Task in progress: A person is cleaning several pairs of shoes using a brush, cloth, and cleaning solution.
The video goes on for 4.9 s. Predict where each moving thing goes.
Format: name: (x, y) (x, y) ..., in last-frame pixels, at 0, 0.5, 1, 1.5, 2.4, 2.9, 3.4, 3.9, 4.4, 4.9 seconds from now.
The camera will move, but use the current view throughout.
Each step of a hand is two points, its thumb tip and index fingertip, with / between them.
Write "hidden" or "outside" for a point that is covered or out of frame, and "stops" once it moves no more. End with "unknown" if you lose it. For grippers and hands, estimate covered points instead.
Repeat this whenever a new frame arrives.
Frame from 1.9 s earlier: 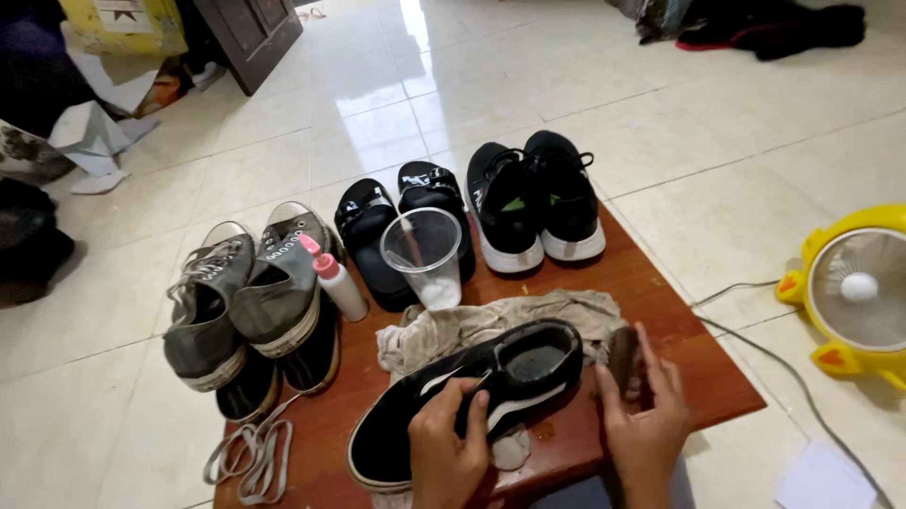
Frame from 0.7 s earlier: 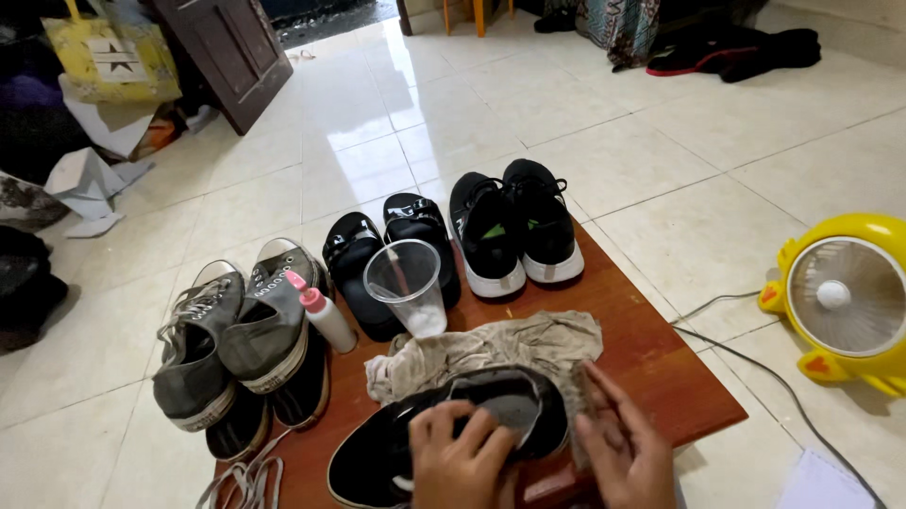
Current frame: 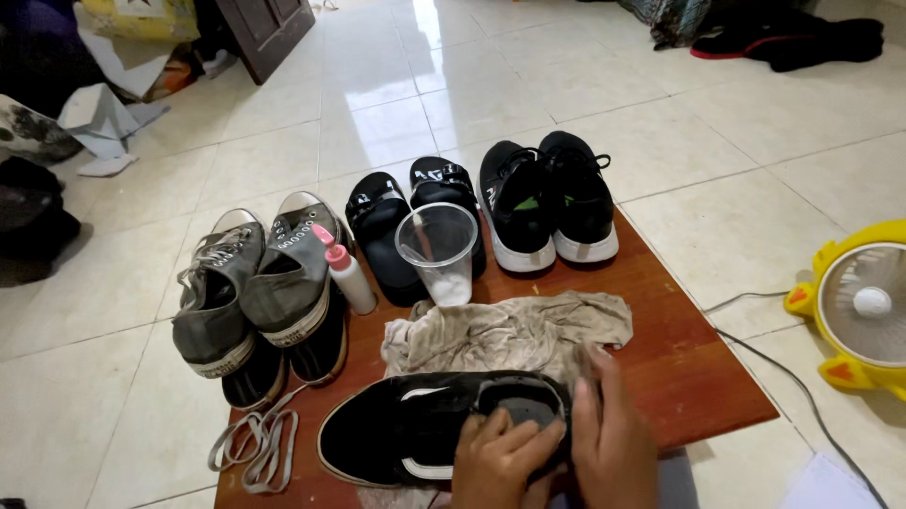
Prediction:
black sneaker with white side stripe: (443, 427) (440, 430) (440, 435) (442, 427) (424, 422) (431, 418) (441, 437) stops
wooden shoe brush: (582, 389) (587, 388) (598, 426) (596, 423) (596, 388) (593, 396) (596, 389) (569, 385) (583, 391) (570, 397)
left hand: (559, 459)/(561, 420) (561, 460)/(562, 423) (561, 460)/(563, 423) (556, 466)/(567, 422) (457, 444)/(484, 418) (566, 431)/(534, 380) (547, 453)/(575, 432) (545, 455)/(574, 447) (547, 452)/(576, 445) (553, 462)/(578, 447)
right hand: (584, 394)/(588, 353) (579, 399)/(577, 354) (575, 425)/(579, 370) (602, 412)/(593, 369) (594, 388)/(593, 353) (580, 396)/(585, 380) (591, 393)/(577, 354) (594, 403)/(568, 367) (603, 418)/(581, 387) (586, 421)/(563, 394)

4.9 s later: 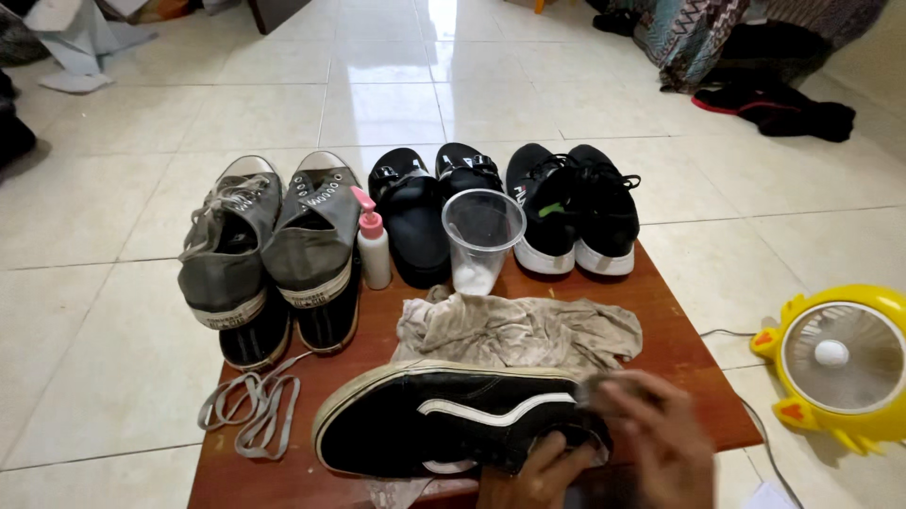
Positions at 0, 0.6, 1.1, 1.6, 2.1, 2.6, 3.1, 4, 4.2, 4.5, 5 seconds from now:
black sneaker with white side stripe: (460, 420) (456, 421) (454, 416) (461, 407) (455, 407) (465, 409) (453, 405) (455, 401) (444, 402) (456, 400) (457, 399)
wooden shoe brush: (602, 396) (575, 396) (570, 386) (565, 379) (473, 385) (463, 385) (479, 408) (494, 399) (446, 388) (468, 368) (447, 363)
left hand: (570, 457)/(598, 445) (569, 463)/(586, 461) (565, 461)/(570, 440) (472, 415)/(480, 431) (480, 426)/(491, 402) (480, 426)/(488, 402) (474, 423)/(486, 400) (450, 415)/(485, 439) (451, 421)/(489, 429) (459, 419)/(481, 448) (461, 419)/(481, 443)
right hand: (615, 421)/(595, 392) (592, 415)/(572, 381) (593, 408)/(573, 376) (591, 398)/(573, 366) (511, 398)/(477, 371) (508, 399)/(472, 368) (527, 423)/(486, 399) (541, 420)/(495, 395) (503, 408)/(461, 386) (490, 390)/(461, 359) (480, 378)/(456, 349)

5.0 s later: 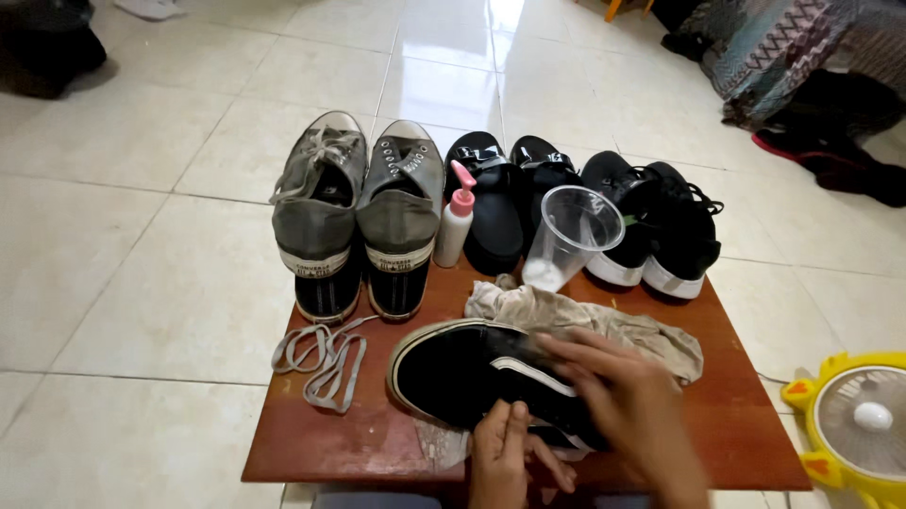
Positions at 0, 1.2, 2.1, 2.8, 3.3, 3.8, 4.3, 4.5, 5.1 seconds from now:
black sneaker with white side stripe: (518, 385) (521, 374) (522, 374) (518, 374) (511, 368) stops
wooden shoe brush: (538, 346) (479, 354) (489, 360) (542, 385) (670, 326) (609, 335) stops
clear plastic toothbrush: hidden hidden hidden hidden hidden hidden (551, 235) (555, 233) (683, 243)
left hand: (522, 405)/(536, 431) (514, 410)/(530, 400) (509, 400)/(525, 407) (507, 398)/(532, 405) (531, 389)/(528, 378) (544, 401)/(536, 374) (548, 407)/(536, 382) (550, 407)/(538, 379) (550, 398)/(542, 365)
right hand: (559, 367)/(540, 335) (517, 379)/(475, 361) (533, 387)/(499, 367) (563, 413)/(535, 394) (655, 331)/(661, 297) (627, 247)/(623, 228) (571, 226)/(568, 232) (577, 225)/(568, 233) (692, 248)/(706, 243)

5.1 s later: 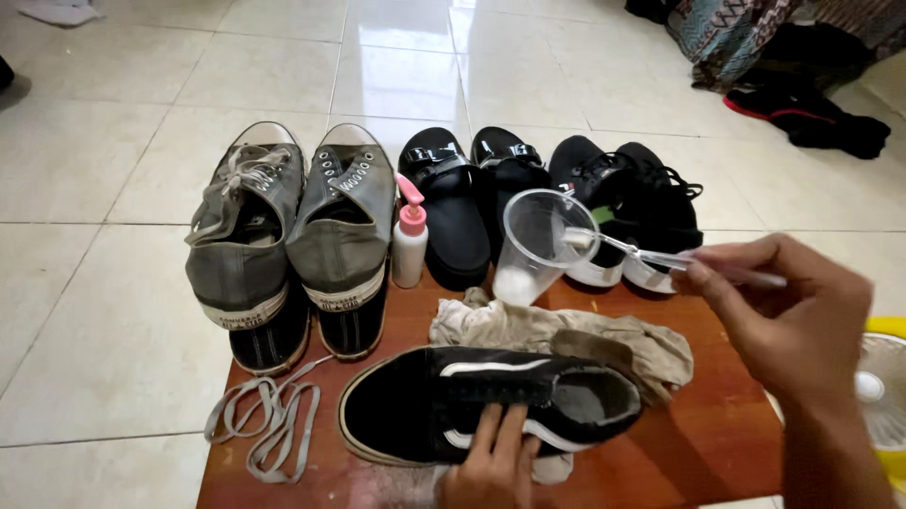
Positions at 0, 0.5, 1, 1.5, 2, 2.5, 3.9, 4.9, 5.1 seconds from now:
black sneaker with white side stripe: (488, 406) (495, 415) (494, 416) (507, 419) (509, 416) (513, 421) (507, 425) (510, 423) (513, 421)
clear plastic toothbrush: (665, 260) (612, 269) (643, 453) (591, 485) (586, 503) (639, 471) (660, 445) (670, 435) (642, 449)
left hand: (533, 435)/(522, 397) (557, 461)/(543, 446) (574, 467)/(550, 468) (561, 470)/(551, 478) (557, 465)/(552, 478) (559, 467)/(557, 484) (559, 470)/(553, 482) (571, 494)/(554, 474) (538, 439)/(547, 417)
right hand: (676, 266)/(692, 259) (651, 308)/(637, 280) (680, 494)/(666, 445) outside outside outside/(645, 497) (717, 486)/(697, 462) (716, 465)/(696, 452) (681, 480)/(669, 448)

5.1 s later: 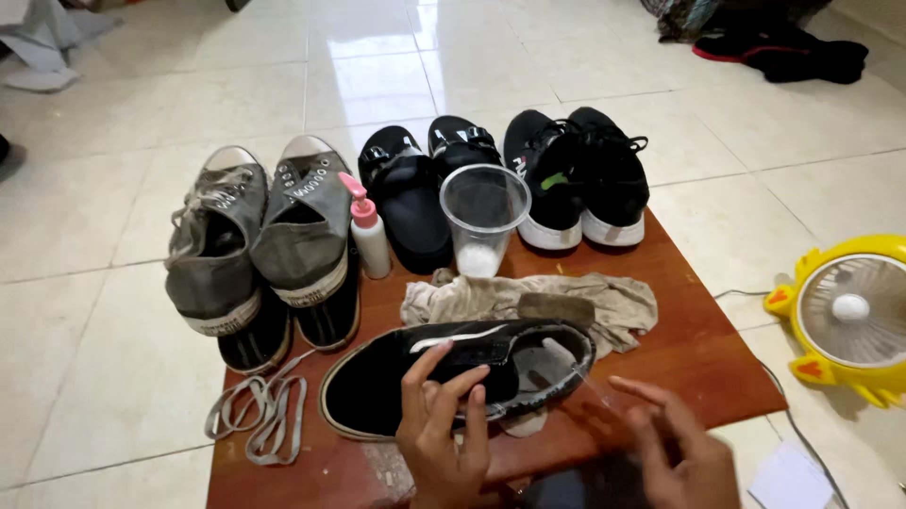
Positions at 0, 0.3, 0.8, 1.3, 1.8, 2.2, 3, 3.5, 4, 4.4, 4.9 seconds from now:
black sneaker with white side stripe: (456, 378) (462, 376) (460, 376) (458, 376) (447, 370) (442, 364) (448, 370) (450, 377) stops
clear plastic toothbrush: (595, 390) (564, 383) (525, 380) (549, 364) (525, 208) (468, 237) (536, 239) (535, 235) (564, 242) (575, 319) (532, 315)
left hand: (478, 389)/(487, 370) (499, 375)/(484, 332) (479, 352)/(478, 341) (481, 353)/(477, 341) (476, 351)/(472, 338) (470, 348)/(468, 337) (476, 354)/(474, 339) stops
right hand: (630, 412)/(619, 386) (583, 426)/(577, 387) (565, 414)/(555, 382) (584, 405)/(576, 371) (514, 210)/(523, 191) (479, 212)/(466, 217) (536, 247)/(546, 242) (568, 265)/(557, 238) (589, 287)/(582, 265) (600, 338)/(586, 313) (534, 297)/(557, 303)

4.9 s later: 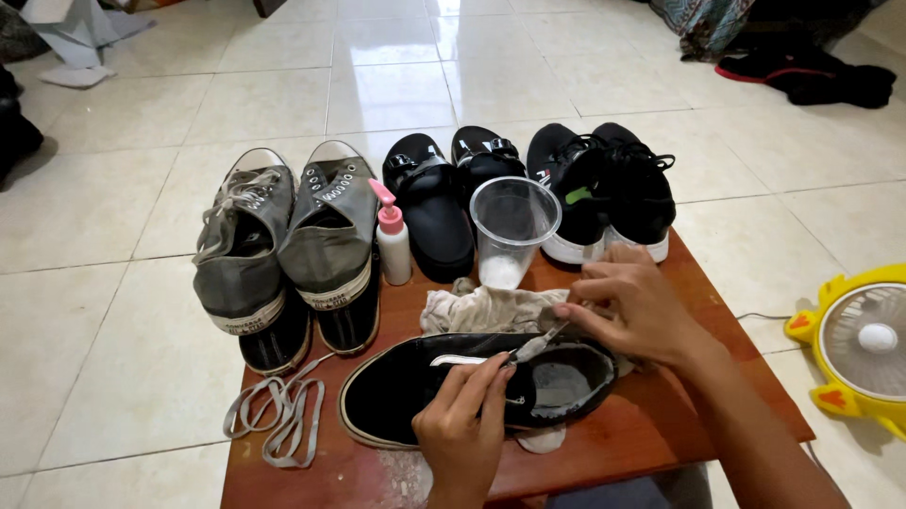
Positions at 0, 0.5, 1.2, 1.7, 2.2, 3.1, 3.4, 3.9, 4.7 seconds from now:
clear plastic toothbrush: (556, 328) (545, 332) (620, 321) (645, 340) (663, 365) (633, 335) (640, 339) (641, 345) (555, 338)
right hand: (560, 310)/(582, 317) (545, 318)/(568, 312) (605, 310)/(635, 310) (636, 335)/(667, 334) (653, 349)/(688, 353) (630, 326)/(667, 337) (633, 327)/(668, 333) (630, 325)/(674, 334) (546, 303)/(581, 311)

